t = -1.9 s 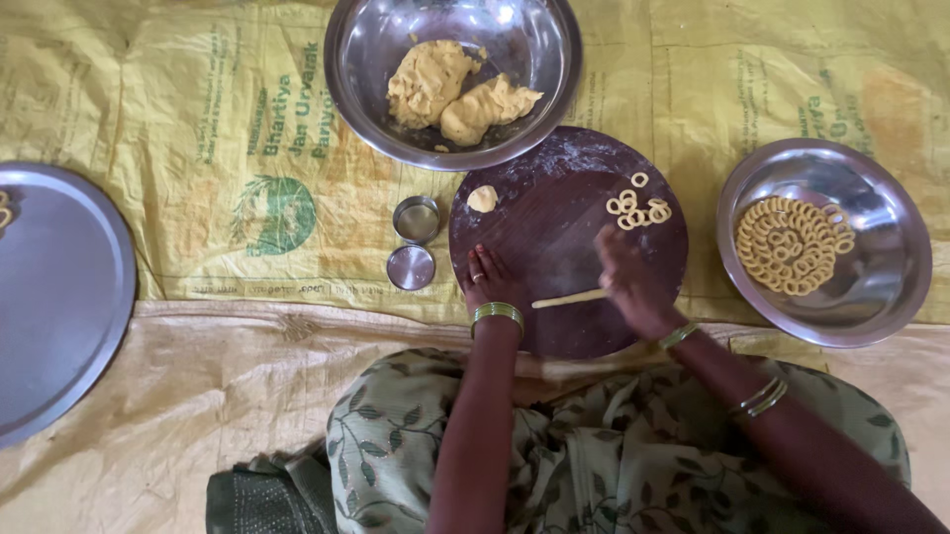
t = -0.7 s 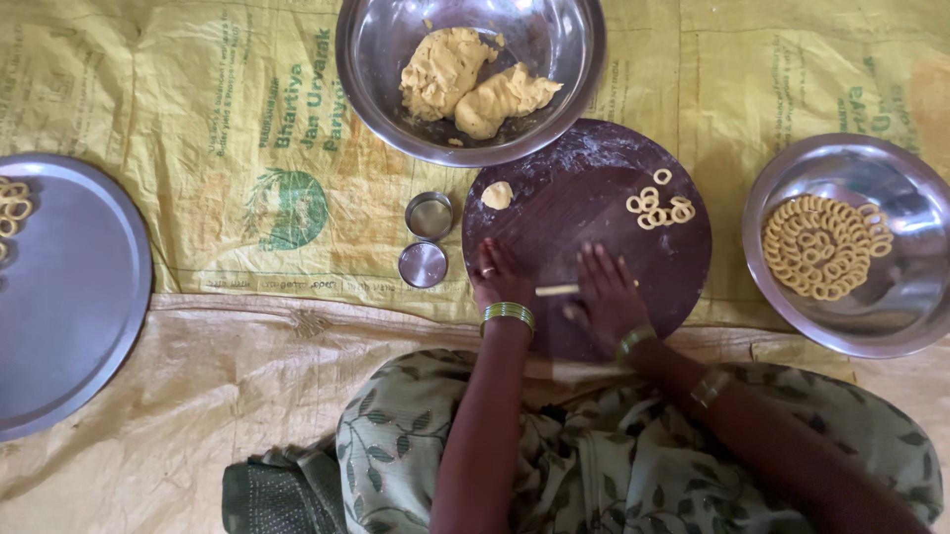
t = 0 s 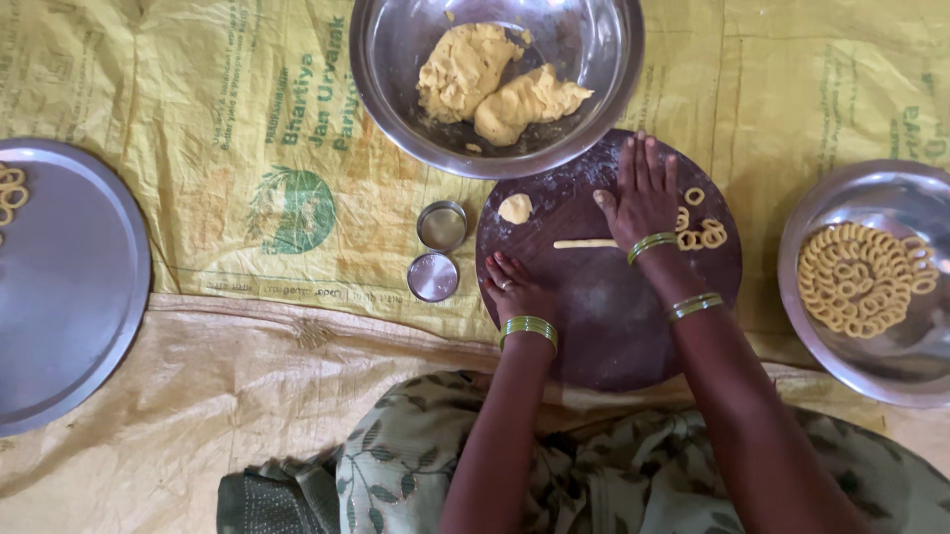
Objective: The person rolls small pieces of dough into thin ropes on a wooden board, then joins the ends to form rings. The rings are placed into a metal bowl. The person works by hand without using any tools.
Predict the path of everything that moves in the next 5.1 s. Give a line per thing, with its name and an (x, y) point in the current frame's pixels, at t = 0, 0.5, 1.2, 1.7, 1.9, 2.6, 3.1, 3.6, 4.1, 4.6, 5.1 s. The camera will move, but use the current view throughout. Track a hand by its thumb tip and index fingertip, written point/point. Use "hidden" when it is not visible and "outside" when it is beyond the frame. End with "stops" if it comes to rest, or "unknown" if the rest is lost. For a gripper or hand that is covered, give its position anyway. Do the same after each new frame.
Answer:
long thin dough rope: (606, 243) (605, 283) (607, 333) (611, 268) (603, 305) (595, 309) (596, 322) (603, 311) (607, 316) (631, 326) (611, 298)
short dough strip: hidden hidden hidden hidden hidden hidden hidden hidden hidden (544, 272) (510, 266)
left hand: (531, 283)/(507, 254) (542, 277)/(509, 253) (526, 293)/(514, 249) (517, 296)/(519, 251) (519, 288)/(522, 246) (513, 268)/(520, 233) (564, 303)/(563, 295) (579, 306)/(580, 298) (581, 306)/(580, 301) (522, 245)/(523, 232) (504, 252)/(503, 231)
right hand: (593, 191)/(631, 142) (575, 278)/(600, 225) (594, 381)/(613, 316) (568, 258)/(594, 205) (557, 342)/(574, 281) (542, 344)/(547, 286) (607, 333)/(605, 313) (607, 327)/(606, 308) (616, 324)/(617, 312) (641, 311)/(644, 292) (650, 312)/(645, 289)

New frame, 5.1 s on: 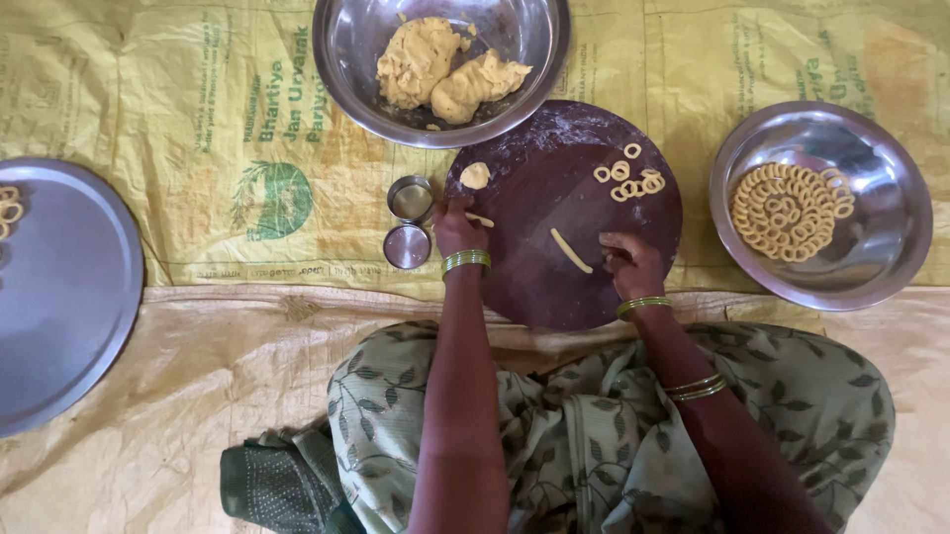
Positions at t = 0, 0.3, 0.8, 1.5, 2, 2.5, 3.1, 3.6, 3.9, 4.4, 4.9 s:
long thin dough rope: (572, 251) (572, 251) (576, 253) (580, 254) (581, 257) (572, 264) (565, 248) (569, 296) (552, 247) (564, 303) (555, 286)
left hand: (472, 221)/(469, 202) (478, 219)/(477, 190) (446, 218)/(430, 190) (530, 226)/(475, 206) (542, 250)/(506, 210) (535, 265)/(519, 242) (580, 341)/(556, 316) (599, 385)/(588, 371) (597, 397)/(591, 385) (606, 388)/(603, 384) (624, 390)/(629, 373)
right hand: (610, 261)/(603, 240) (603, 257)/(599, 245) (601, 266)/(597, 252) (609, 262)/(605, 242) (586, 268)/(586, 248) (639, 234)/(647, 216) (543, 201)/(568, 159) (530, 330)/(525, 281) (527, 208)/(548, 165) (523, 341)/(509, 297) (512, 250)/(520, 200)

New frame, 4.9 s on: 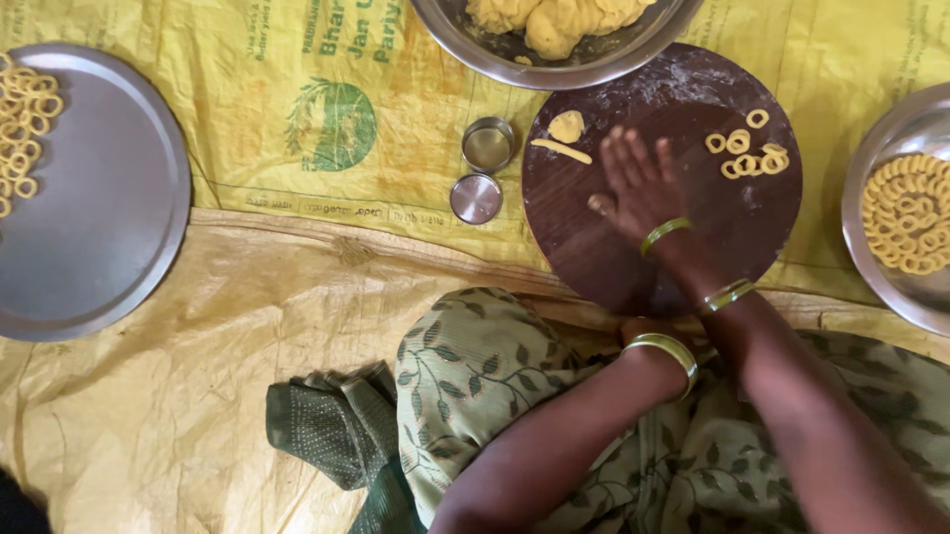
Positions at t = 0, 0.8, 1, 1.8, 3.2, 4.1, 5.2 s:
long thin dough rope: (630, 246) (620, 212) (624, 226) (631, 248) (612, 212) hidden (622, 225)
left hand: (687, 369)/(693, 350) (661, 353)/(659, 342) (619, 224)/(612, 231) (545, 203)/(532, 164) (554, 212)/(536, 173) (547, 211)/(528, 170) (548, 212)/(528, 172)
right hand: (587, 198)/(606, 141) (610, 198)/(624, 141) (594, 272)/(585, 223) (585, 307)/(581, 245) (586, 241)/(596, 177) (575, 293)/(581, 229) (573, 256)/(588, 194)

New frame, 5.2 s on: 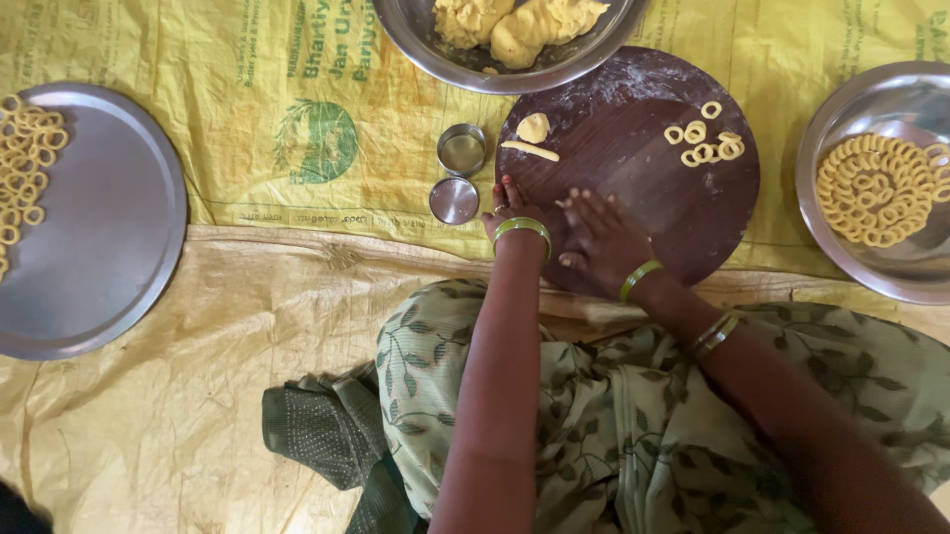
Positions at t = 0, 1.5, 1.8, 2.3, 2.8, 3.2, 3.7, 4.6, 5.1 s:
long thin dough rope: (601, 223) (586, 233) (590, 242) (598, 219) (591, 226) (600, 217) (585, 247) (602, 226) (585, 237)
right hand: (560, 257)/(568, 197) (574, 292)/(578, 234) (619, 251)/(633, 198) (592, 265)/(607, 209) (582, 281)/(592, 221) (591, 255)/(607, 197) (591, 253)/(610, 198) (592, 249)/(613, 194) (570, 302)/(586, 243)

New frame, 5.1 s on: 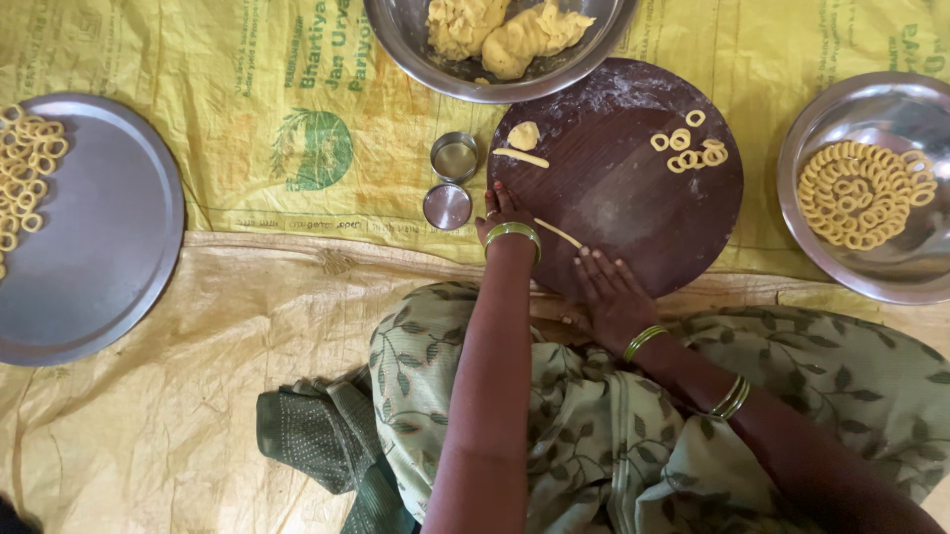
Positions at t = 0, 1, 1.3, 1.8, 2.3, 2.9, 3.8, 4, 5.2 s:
long thin dough rope: (577, 245) (585, 239) (601, 223) (594, 230) (589, 242) (600, 232) (586, 236) (604, 212) (608, 214)
right hand: (564, 308)/(578, 251) (589, 302)/(590, 244) (607, 268)/(621, 209) (599, 282)/(612, 224) (588, 307)/(604, 243) (607, 280)/(626, 222) (579, 274)/(590, 218) (617, 212)/(640, 162) (623, 200)/(646, 147)

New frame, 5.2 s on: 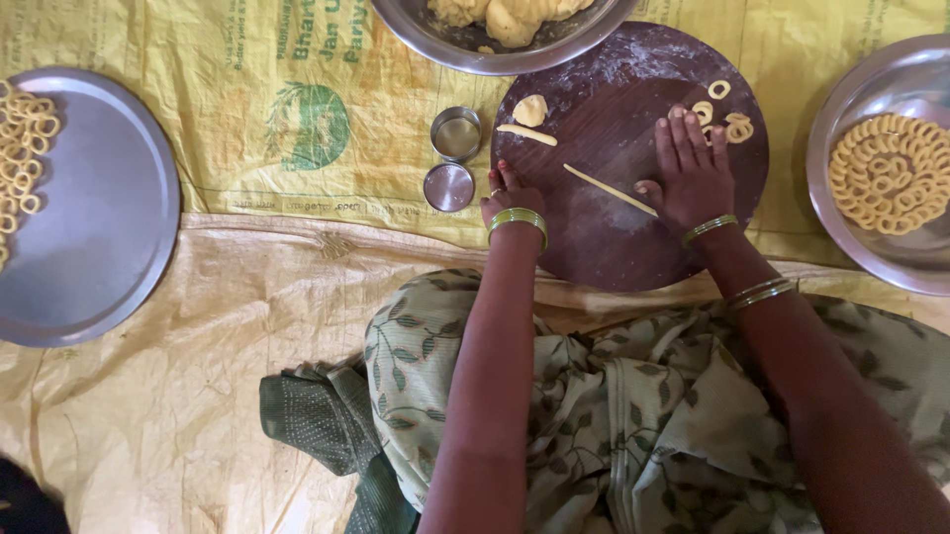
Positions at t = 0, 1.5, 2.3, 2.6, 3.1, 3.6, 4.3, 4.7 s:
long thin dough rope: (620, 196) (620, 188) (603, 231) (620, 198) (618, 199) (618, 237) (624, 243) (625, 216)
left hand: (523, 197)/(508, 170) (526, 201)/(520, 195) (531, 193)/(512, 173) (528, 199)/(514, 175) (524, 195)/(508, 170) (529, 179)/(508, 161) (540, 173)/(533, 165) (524, 169)/(513, 166)
right hand: (638, 179)/(665, 120) (622, 187)/(644, 127) (608, 249)/(636, 190) (630, 181)/(669, 131) (614, 196)/(639, 137) (681, 201)/(689, 163) (688, 253)/(685, 246) (702, 228)/(714, 195)

